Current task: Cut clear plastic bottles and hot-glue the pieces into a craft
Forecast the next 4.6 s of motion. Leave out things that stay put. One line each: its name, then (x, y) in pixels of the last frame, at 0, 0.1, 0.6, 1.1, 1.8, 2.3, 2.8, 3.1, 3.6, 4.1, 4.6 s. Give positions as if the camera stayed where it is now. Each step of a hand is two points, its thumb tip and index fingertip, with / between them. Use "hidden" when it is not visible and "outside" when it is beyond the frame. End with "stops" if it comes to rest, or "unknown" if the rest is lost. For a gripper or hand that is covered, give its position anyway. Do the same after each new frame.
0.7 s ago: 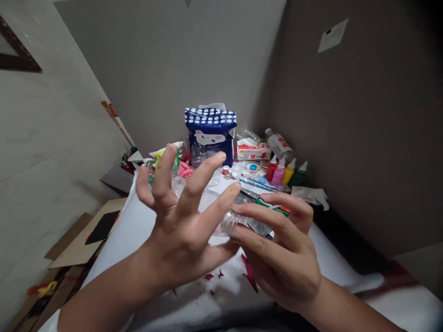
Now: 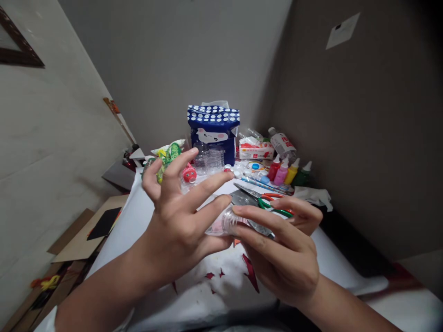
clear plastic bottle craft: (211, 201) (211, 201) (222, 179) (232, 176) (238, 183) (240, 190) (241, 197) (236, 190) (207, 153) (193, 143) (191, 144)
pink hot glue gun: (231, 228) (231, 228) (231, 228) (231, 228) (231, 228) (231, 228) (231, 228) (231, 228) (234, 228) (262, 205) (277, 195)
left hand: (236, 222)/(235, 206) (236, 223)/(235, 206) (236, 228)/(228, 188) (231, 221)/(217, 244) (223, 219)/(216, 241) (216, 214)/(206, 239) (216, 217)/(202, 241) (207, 210)/(188, 234) (183, 184)/(165, 212) (168, 180)/(152, 209) (175, 179)/(167, 204)
right hand: (251, 229)/(233, 233) (250, 229)/(232, 232) (261, 215)/(246, 213) (251, 226)/(267, 262) (243, 230)/(251, 255) (241, 227)/(246, 246) (242, 220)/(236, 220) (281, 217)/(272, 226) (248, 242)/(253, 245) (257, 225)/(254, 227) (252, 221)/(254, 213)

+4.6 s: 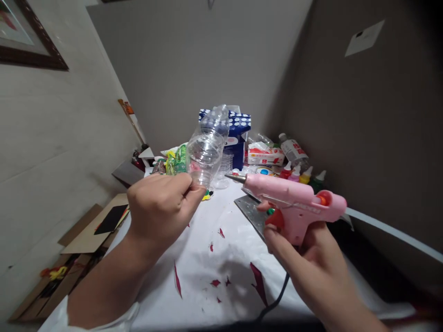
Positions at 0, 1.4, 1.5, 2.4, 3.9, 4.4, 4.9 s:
clear plastic bottle craft: (208, 148) (212, 150) (212, 150) (215, 155) (275, 210) stops
pink hot glue gun: (294, 205) (286, 225) (287, 225) (280, 221) (259, 242) stops
left hand: (190, 182)/(182, 206) (201, 186)/(190, 211) (200, 186)/(190, 212) (193, 185)/(179, 214) (236, 234)/(218, 252) (233, 216)/(220, 231) (234, 222)/(236, 214)
right hand: (267, 230)/(269, 221) (266, 242)/(259, 210) (266, 243)/(260, 210) (266, 238)/(259, 230) (260, 219)/(241, 209) (252, 217)/(246, 195) (256, 210)/(249, 188)

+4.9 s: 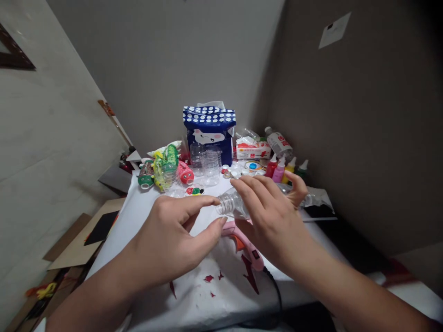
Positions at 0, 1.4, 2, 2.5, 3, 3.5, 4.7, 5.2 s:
left hand: (218, 219)/(220, 211) (232, 207)/(227, 224) (236, 216)/(221, 246) (228, 202)/(214, 229) (232, 206)/(215, 229) (229, 212)/(236, 218) (221, 215)/(224, 222) (225, 215)/(223, 229)
right hand: (241, 205)/(232, 183) (248, 204)/(237, 179) (243, 207)/(234, 184) (230, 216)/(229, 185) (234, 213)/(231, 193) (237, 209)/(233, 190) (239, 215)/(231, 187) (232, 212)/(224, 184)

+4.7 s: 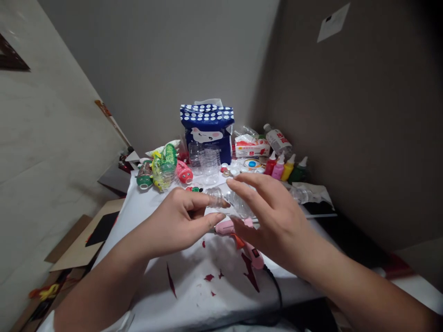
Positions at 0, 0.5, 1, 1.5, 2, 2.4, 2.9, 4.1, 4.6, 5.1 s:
clear plastic bottle craft: (253, 199) (250, 198) (253, 196) (243, 198) (239, 199) (241, 199) (240, 199) (241, 211) stops
left hand: (219, 215)/(222, 222) (223, 215)/(221, 229) (223, 212)/(230, 208) (217, 214)/(216, 231) (222, 209)/(223, 226) (225, 213)/(218, 234) (222, 210)/(219, 230) (208, 199)/(210, 216) (210, 199)/(212, 213) (220, 217)/(221, 233)
right hand: (237, 214)/(228, 186) (230, 211)/(222, 183) (239, 211)/(234, 186) (237, 218)/(221, 202) (237, 214)/(229, 202) (239, 212)/(231, 205) (236, 215)/(232, 208) (232, 228)/(244, 210) (273, 197)/(267, 194) (235, 222)/(227, 197)

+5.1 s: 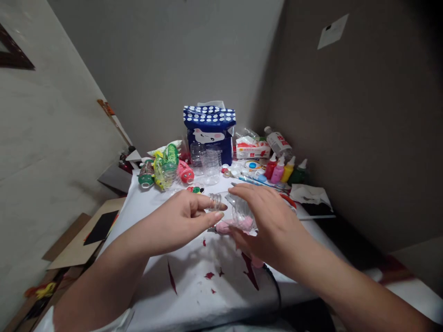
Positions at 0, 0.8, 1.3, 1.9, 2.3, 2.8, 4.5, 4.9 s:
clear plastic bottle craft: (242, 210) (237, 221) (237, 220) (239, 216) (241, 219) (238, 219) (236, 212) (235, 204)
left hand: (223, 214)/(223, 230) (221, 222)/(214, 238) (220, 221)/(206, 240) (217, 217)/(209, 235) (218, 221)/(215, 237) (212, 218)/(210, 232) unknown
right hand: (237, 219)/(229, 195) (232, 239)/(227, 204) (230, 236)/(229, 194) (237, 233)/(233, 198) (239, 242)/(231, 196) (244, 238)/(235, 194) (241, 223)/(232, 198) (242, 218)/(234, 196)

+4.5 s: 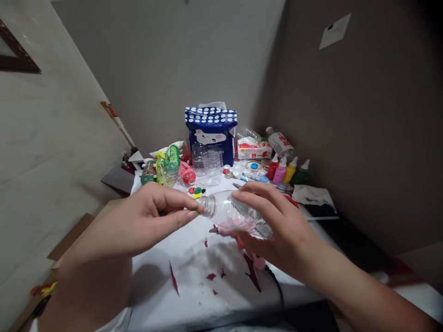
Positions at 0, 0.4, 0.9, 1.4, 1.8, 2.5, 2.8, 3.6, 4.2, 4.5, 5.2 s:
clear plastic bottle craft: (238, 213) (237, 205) (242, 199) (242, 224) (233, 226) (236, 219) (234, 198) (231, 198) (237, 201) (230, 198) hidden
right hand: (243, 224)/(234, 198) (244, 219)/(236, 197) (244, 215)/(237, 196) (225, 219)/(221, 207) (222, 207)/(218, 217) (258, 178)/(266, 198) (266, 202)/(244, 180) (257, 215)/(250, 188) (255, 197)/(248, 202) (237, 196)/(232, 204) (277, 191)/(272, 195)

